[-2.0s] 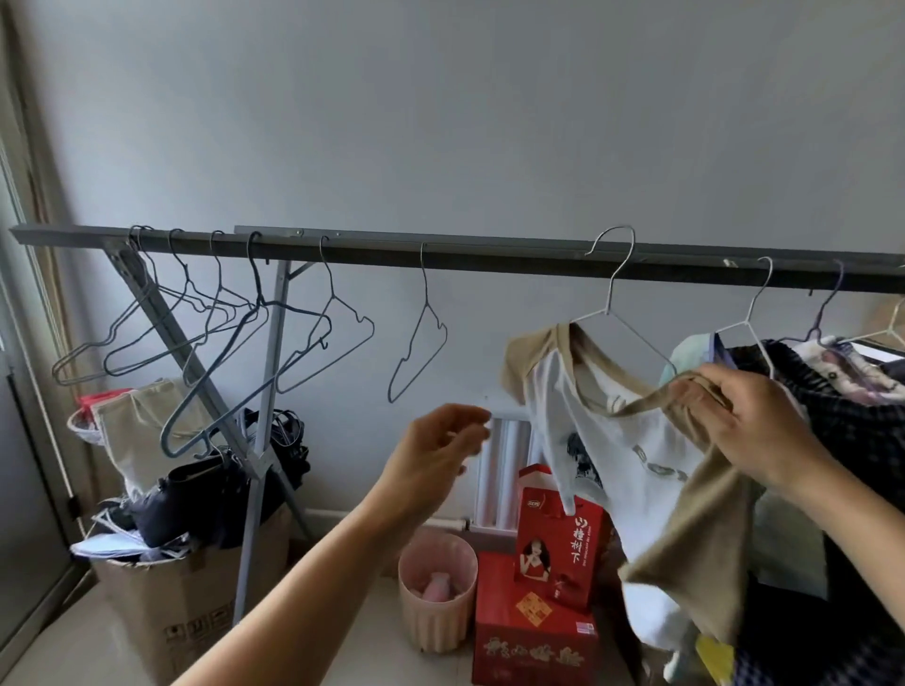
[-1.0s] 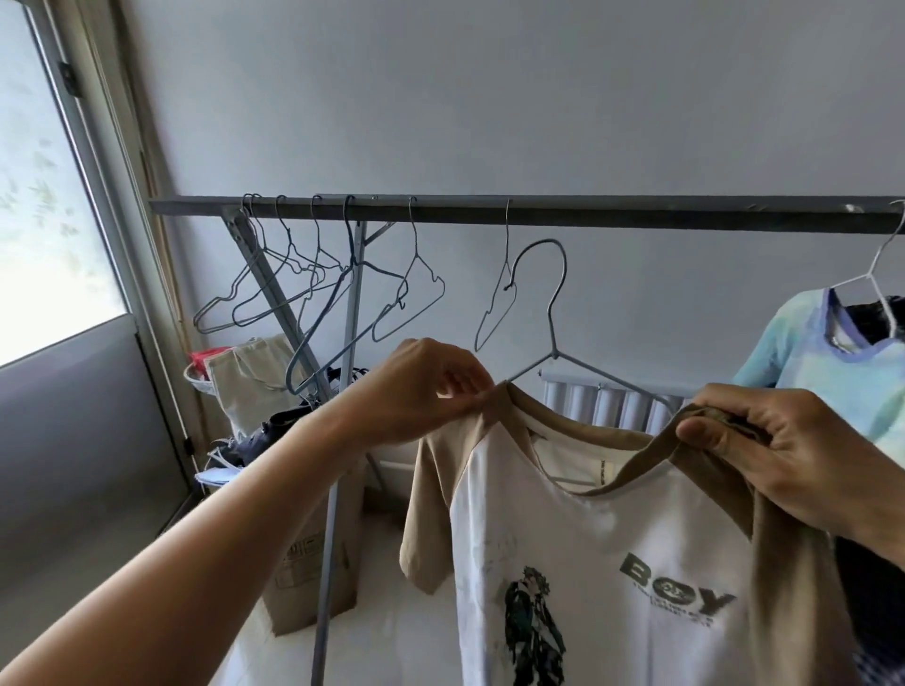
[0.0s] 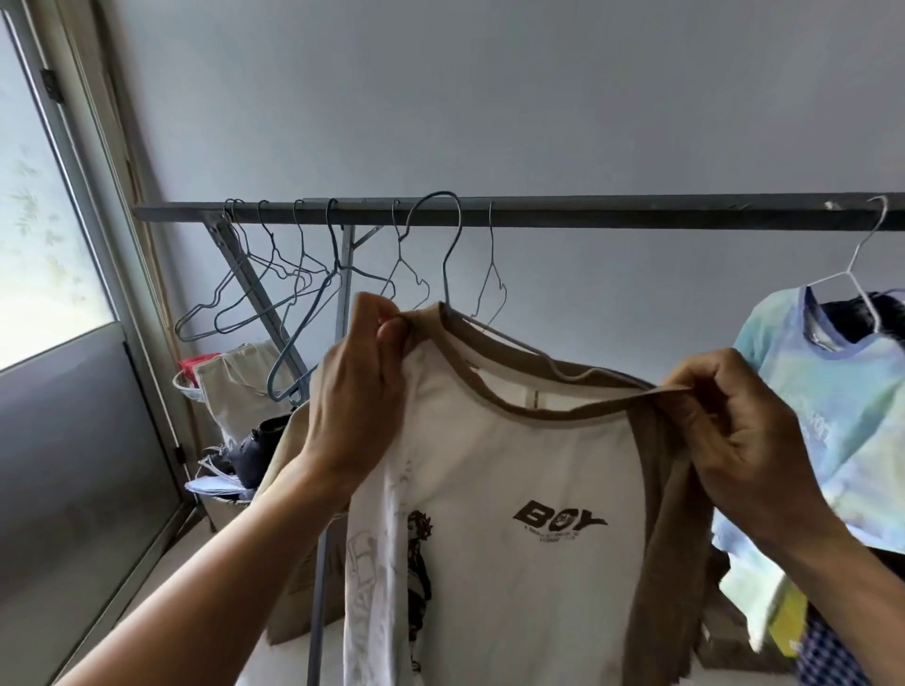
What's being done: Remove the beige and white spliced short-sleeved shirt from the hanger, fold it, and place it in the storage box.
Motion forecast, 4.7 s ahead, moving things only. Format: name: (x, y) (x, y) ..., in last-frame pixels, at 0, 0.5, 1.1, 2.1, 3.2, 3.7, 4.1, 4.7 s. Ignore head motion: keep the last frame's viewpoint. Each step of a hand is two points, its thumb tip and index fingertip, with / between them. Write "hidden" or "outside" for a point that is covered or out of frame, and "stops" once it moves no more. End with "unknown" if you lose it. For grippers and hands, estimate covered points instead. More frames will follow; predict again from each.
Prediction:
beige and white short-sleeved shirt: (509, 516) (453, 514) (418, 509) (342, 524) (405, 537) (351, 556) (333, 539) (244, 573)
white wire hanger: (455, 317) (460, 334) (608, 308) (532, 300) stops
left hand: (394, 316)/(397, 328) (396, 326)/(397, 338) (391, 331)/(399, 352) (380, 343)/(379, 362) (363, 374)/(358, 390) (318, 412)/(298, 416) (266, 382)/(276, 410) (265, 341)/(277, 373)
right hand: (658, 387)/(669, 395) (589, 413)/(588, 378) (736, 297)/(735, 324) (380, 410)/(372, 382) (388, 379)/(394, 394) (494, 421)/(491, 424) (475, 396)/(476, 424) (364, 524)/(358, 545)

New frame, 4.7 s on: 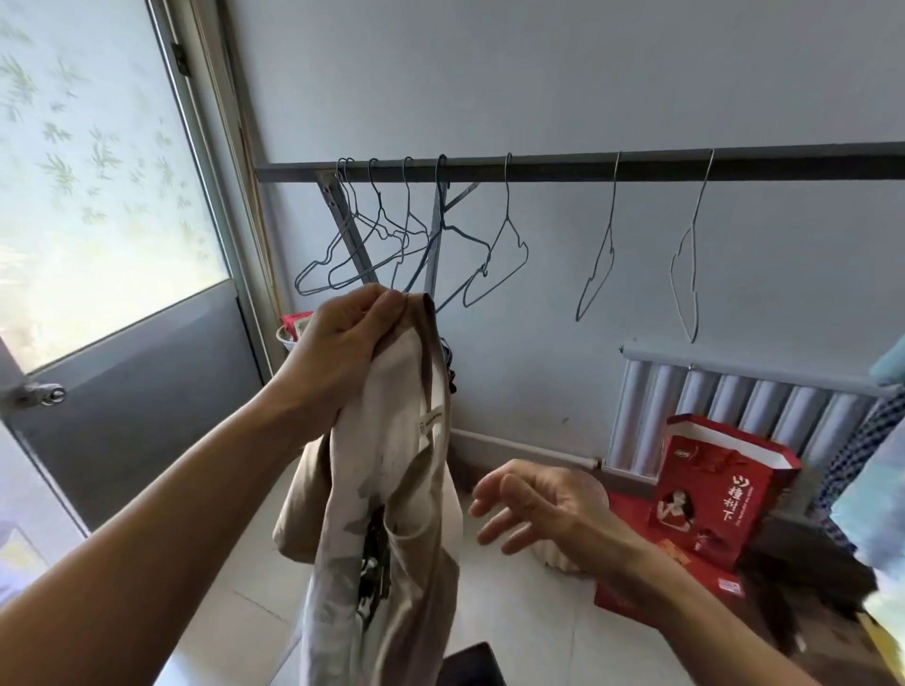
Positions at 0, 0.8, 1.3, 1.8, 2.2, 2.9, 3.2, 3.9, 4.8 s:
beige and white short-sleeved shirt: (385, 509) (410, 478) (496, 490) (445, 525) (326, 506) (392, 515) (368, 516) (377, 515) (486, 568)
left hand: (402, 292)/(414, 324) (348, 244)/(365, 275) (348, 340)/(371, 364) (346, 301)/(363, 327) (350, 290)/(367, 310) (362, 292)/(380, 310) (344, 296)/(368, 312) (299, 319)/(311, 342) (418, 386)/(408, 409)
right hand: (500, 480)/(476, 499) (518, 401)/(500, 419) (603, 306)/(590, 340) (622, 363)/(584, 382) (427, 550)/(430, 465) (468, 462)/(468, 445) (463, 474)/(465, 468) (496, 412)/(501, 418) (542, 383)/(552, 411)

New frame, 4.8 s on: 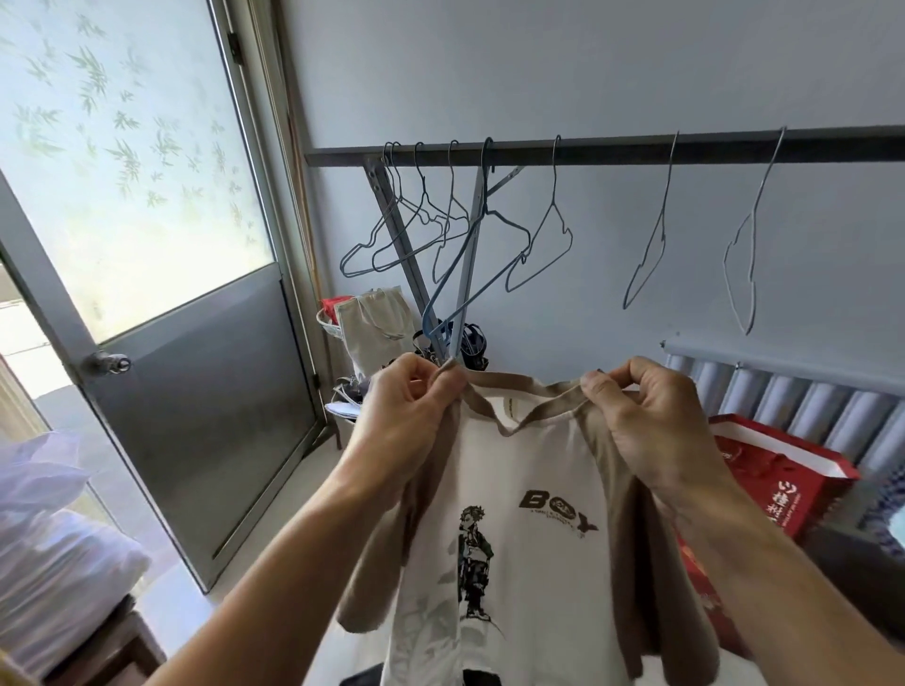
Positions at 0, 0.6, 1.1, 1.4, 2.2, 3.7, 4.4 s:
beige and white short-sleeved shirt: (523, 545) (543, 555) (534, 529) (540, 504) (506, 444) (556, 472) (530, 499)
left hand: (462, 366)/(452, 387) (526, 368)/(540, 398) (539, 356)/(522, 323) (564, 347)/(518, 358) (505, 269)/(473, 303) (445, 325)/(528, 364) (509, 423)/(518, 361)
right hand: (586, 368)/(595, 397) (541, 355)/(545, 385) (534, 375)/(525, 368) (566, 365)/(552, 347) (687, 393)/(660, 392) (561, 370)/(544, 356) (568, 434)/(560, 376)

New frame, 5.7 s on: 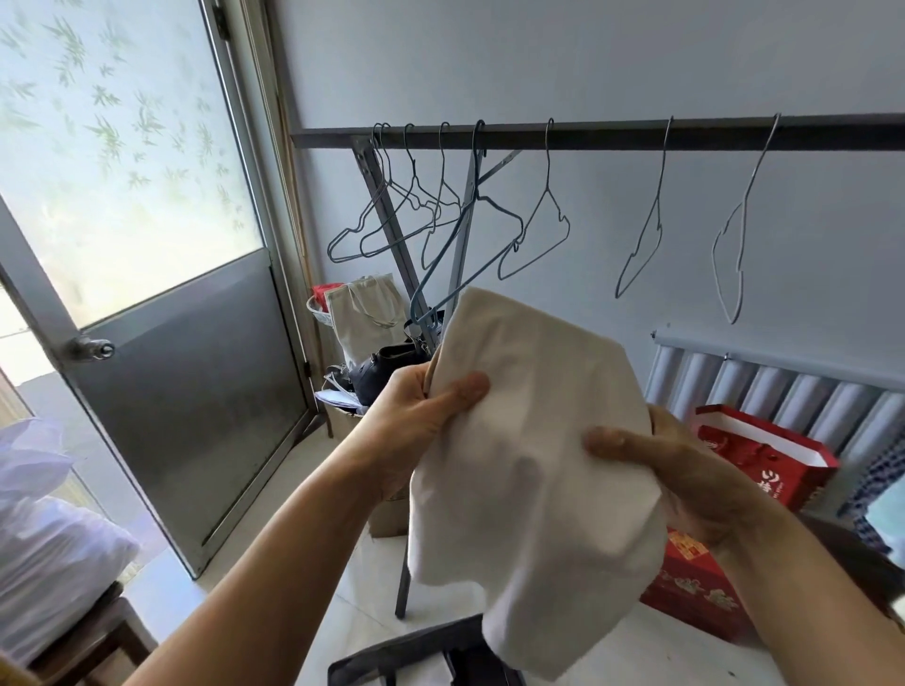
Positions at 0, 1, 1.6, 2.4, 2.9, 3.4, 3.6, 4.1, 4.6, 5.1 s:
beige and white short-sleeved shirt: (537, 474) (561, 468) (540, 471) (475, 492) (375, 499) (353, 525) (363, 563) outside outside (410, 680)
left hand: (486, 385)/(493, 390) (479, 422)/(498, 333) (463, 385)/(457, 367) (414, 396)/(430, 421) (360, 450)/(359, 434) (321, 488)/(338, 511) (345, 555)/(348, 557) (371, 678)/outside outside outside
right hand: (599, 457)/(558, 425) (607, 380)/(572, 380) (616, 384)/(567, 394) (466, 446)/(463, 437) (369, 461)/(365, 470) (375, 489)/(373, 492) (375, 539)/(379, 530) (412, 674)/(411, 682) outside outside

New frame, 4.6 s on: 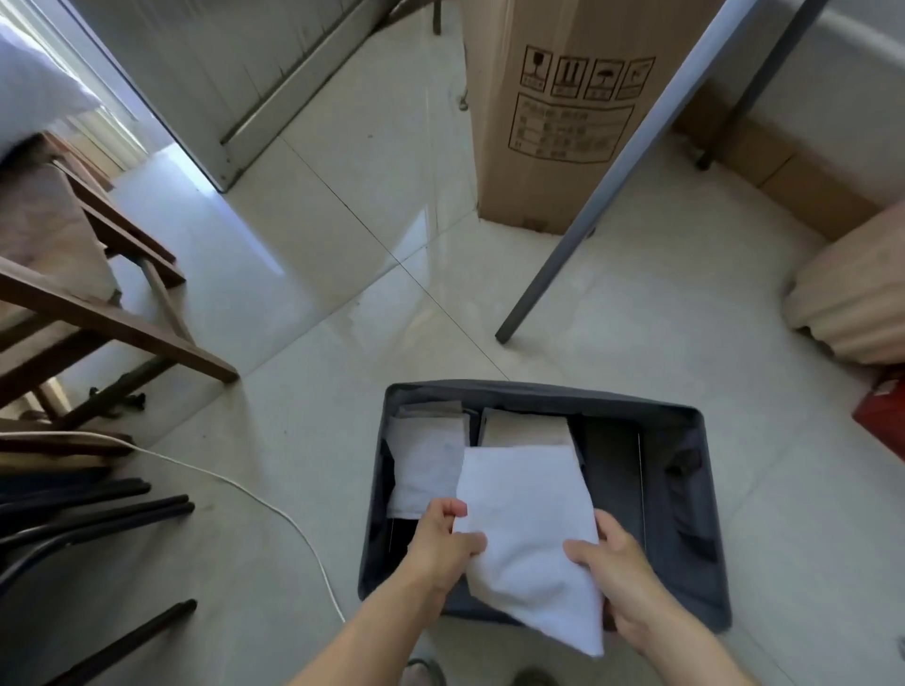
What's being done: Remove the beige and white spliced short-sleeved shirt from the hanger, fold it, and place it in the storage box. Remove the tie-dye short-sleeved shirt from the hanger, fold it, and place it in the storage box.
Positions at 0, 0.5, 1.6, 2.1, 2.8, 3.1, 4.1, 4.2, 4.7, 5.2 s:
beige and white short-sleeved shirt: (527, 537) (528, 475) hidden hidden hidden hidden hidden hidden hidden hidden
left hand: (479, 539)/(469, 516) (503, 515)/(500, 507) unknown
right hand: (571, 552)/(567, 520) (580, 545)/(589, 511) unknown

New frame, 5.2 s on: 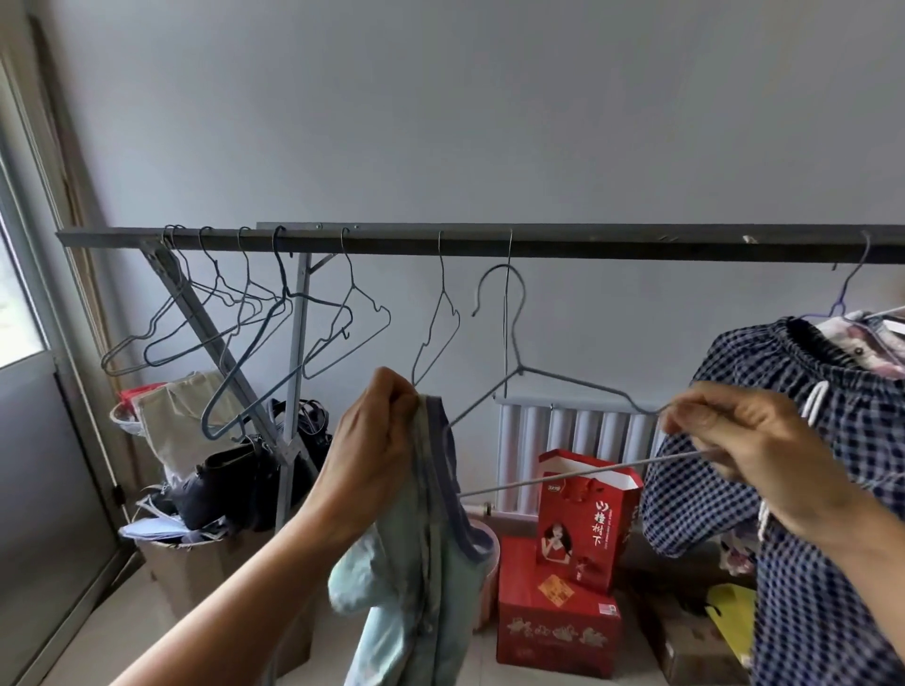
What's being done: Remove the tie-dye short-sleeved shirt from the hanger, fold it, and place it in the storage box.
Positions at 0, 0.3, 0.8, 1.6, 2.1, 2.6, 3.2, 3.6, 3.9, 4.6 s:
tie-dye short-sleeved shirt: (421, 566) (464, 550) (426, 539) (450, 605) (421, 630) (434, 616) (439, 621) (382, 601) (391, 570) (417, 617)
white wire hanger: (523, 389) (618, 362) (598, 285) (537, 341) stops
left hand: (405, 392)/(409, 407) (402, 375)/(407, 390) (435, 381)/(446, 397) (421, 438)/(425, 453) (389, 479)/(383, 519) (382, 473)/(361, 491) (371, 472)/(354, 488) (305, 475)/(301, 481) (275, 444)/(271, 455) (274, 448)/(282, 473)
right hand: (689, 407)/(676, 439) (780, 353)/(823, 388) (669, 294)/(674, 330) (427, 465)/(409, 451) (405, 483)/(394, 498) (392, 477)/(396, 483) (423, 502)/(431, 514) (503, 487)/(490, 491) (462, 475)/(473, 494) (488, 440)/(495, 463)

